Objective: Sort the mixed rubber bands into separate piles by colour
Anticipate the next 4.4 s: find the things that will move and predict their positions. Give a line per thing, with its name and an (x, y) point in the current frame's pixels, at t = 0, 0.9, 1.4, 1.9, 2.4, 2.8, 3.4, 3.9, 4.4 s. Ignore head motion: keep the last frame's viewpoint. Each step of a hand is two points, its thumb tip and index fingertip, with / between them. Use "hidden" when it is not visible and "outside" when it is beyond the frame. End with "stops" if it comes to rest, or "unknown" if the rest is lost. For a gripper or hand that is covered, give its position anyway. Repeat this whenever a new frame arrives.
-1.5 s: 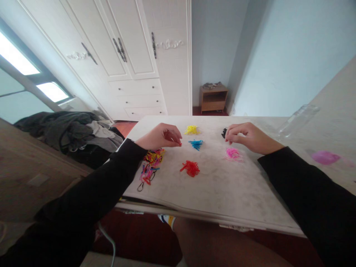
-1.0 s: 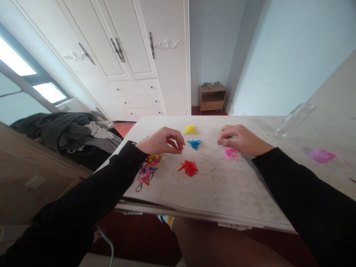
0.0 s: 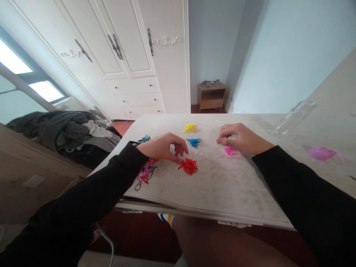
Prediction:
red rubber band: hidden hidden hidden hidden hidden (201, 139) (199, 142) (190, 171) (194, 177)
red rubber band: hidden hidden (161, 141) (162, 141) (165, 139) (198, 132) (194, 134) (195, 135) (196, 137)
left hand: (183, 163)/(186, 156) (159, 147)/(169, 141) (162, 143)/(169, 138) (165, 143)/(170, 137) (170, 140)/(170, 136) (201, 133)/(199, 130) (195, 134)/(195, 134) (198, 138)/(195, 134) (200, 139)/(195, 134)
right hand: (214, 142)/(221, 146) (215, 141)/(222, 146) (214, 142)/(222, 146) (215, 142)/(224, 146) (213, 142)/(223, 147) (203, 141)/(205, 142) (202, 143)/(204, 148) (191, 164)/(190, 167) (197, 143)/(200, 146)

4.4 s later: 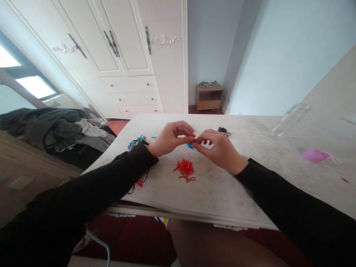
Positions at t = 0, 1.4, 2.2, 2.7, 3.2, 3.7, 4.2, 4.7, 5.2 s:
red rubber band: hidden hidden hidden (196, 141) (196, 147) (191, 162) (191, 160) (186, 167) hidden
right hand: (194, 144)/(197, 148) (200, 142)/(202, 146) (200, 142)/(202, 146) (201, 143)/(202, 147) (200, 147)/(202, 151) (194, 162)/(195, 166) (193, 158)/(195, 162) (187, 168)/(189, 166) (188, 167)/(189, 168)

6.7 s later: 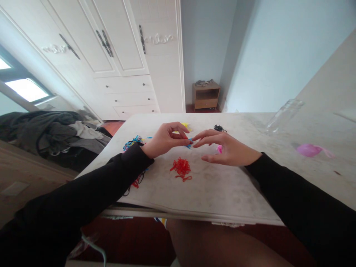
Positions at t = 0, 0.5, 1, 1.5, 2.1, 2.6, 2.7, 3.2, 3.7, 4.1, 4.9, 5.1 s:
black rubber band: (191, 142) (204, 128) hidden hidden hidden hidden hidden hidden hidden hidden hidden hidden
red rubber band: (188, 141) (189, 141) (188, 139) (189, 138) (184, 152) (183, 161) hidden hidden hidden hidden hidden hidden
blue rubber band: (149, 138) (149, 138) (149, 138) (149, 138) (149, 138) (149, 138) (149, 138) (149, 138) (152, 136) (154, 135) (181, 141) (182, 140)
left hand: (192, 143)/(186, 135) (193, 143)/(186, 134) (192, 142)/(186, 134) (193, 141)/(186, 134) (187, 156)/(190, 150) (182, 162)/(191, 162) (181, 161)/(191, 163) (179, 155)/(187, 155) (153, 136)/(155, 135) (155, 137)/(158, 135) (177, 142)/(177, 140) (179, 141)/(178, 141)
right hand: (201, 159)/(192, 150) (210, 136)/(205, 134) (222, 126)/(220, 130) (223, 126)/(221, 130) (221, 128)/(220, 132) (221, 128)/(220, 133) stops

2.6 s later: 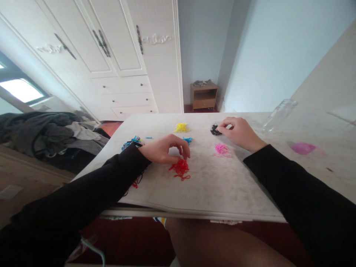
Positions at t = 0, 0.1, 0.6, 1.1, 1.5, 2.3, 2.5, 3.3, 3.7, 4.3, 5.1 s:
blue rubber band: (149, 138) (149, 138) (149, 138) (151, 136) (153, 135) (179, 141) (180, 140) hidden hidden hidden hidden
left hand: (180, 161)/(189, 161) (180, 161)/(189, 162) (177, 154)/(185, 155) (151, 137)/(154, 135) (153, 138)/(157, 135) (175, 141)/(175, 140) (177, 141)/(176, 141) (149, 129)/(149, 128) (141, 140)/(147, 135) (144, 136)/(149, 131) (149, 139)/(152, 130)

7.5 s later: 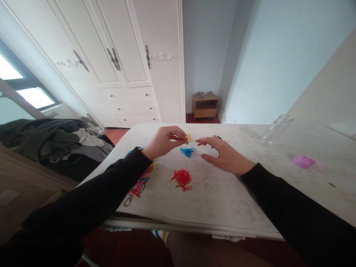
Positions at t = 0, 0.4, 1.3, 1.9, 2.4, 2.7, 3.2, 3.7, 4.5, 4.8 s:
black rubber band: (187, 142) (190, 147) (218, 136) hidden hidden hidden hidden hidden hidden hidden
pink rubber band: hidden hidden hidden (188, 145) (192, 149) (196, 148) (227, 156) hidden hidden hidden
left hand: (189, 142)/(185, 140) (192, 147)/(189, 145) (190, 145)/(188, 144) (190, 146)/(188, 142) (192, 149)/(190, 142) (192, 149)/(190, 143) (190, 149)/(191, 143) (157, 157)/(161, 153) (155, 159)/(161, 156) (164, 145)/(164, 144)
right hand: (203, 155)/(195, 144) (199, 165)/(187, 150) (222, 137)/(218, 137) (222, 139)/(218, 140) (201, 164)/(190, 155) (205, 154)/(199, 153) (218, 146)/(230, 156) (218, 144)/(226, 154) (216, 146)/(227, 155) (216, 146)/(226, 155)

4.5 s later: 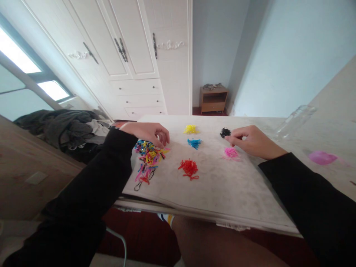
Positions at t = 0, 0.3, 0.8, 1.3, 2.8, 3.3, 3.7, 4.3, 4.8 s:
pink rubber band: hidden hidden hidden (147, 182) (197, 136) (208, 133) (209, 135) (232, 150) hidden
left hand: (163, 148)/(169, 146) (172, 136)/(171, 135) (146, 176)/(141, 172) (144, 188)/(146, 187) (200, 136)/(196, 136) (210, 131)/(202, 131) (211, 134)/(203, 134) (211, 139)/(206, 138) (209, 143)/(207, 140)
right hand: (225, 138)/(236, 148) (225, 138)/(235, 148) (225, 138)/(236, 148) (226, 138)/(236, 148) (227, 138)/(235, 148) (217, 147)/(210, 141) (218, 145)/(209, 139) (227, 129)/(233, 149) (216, 144)/(218, 145)

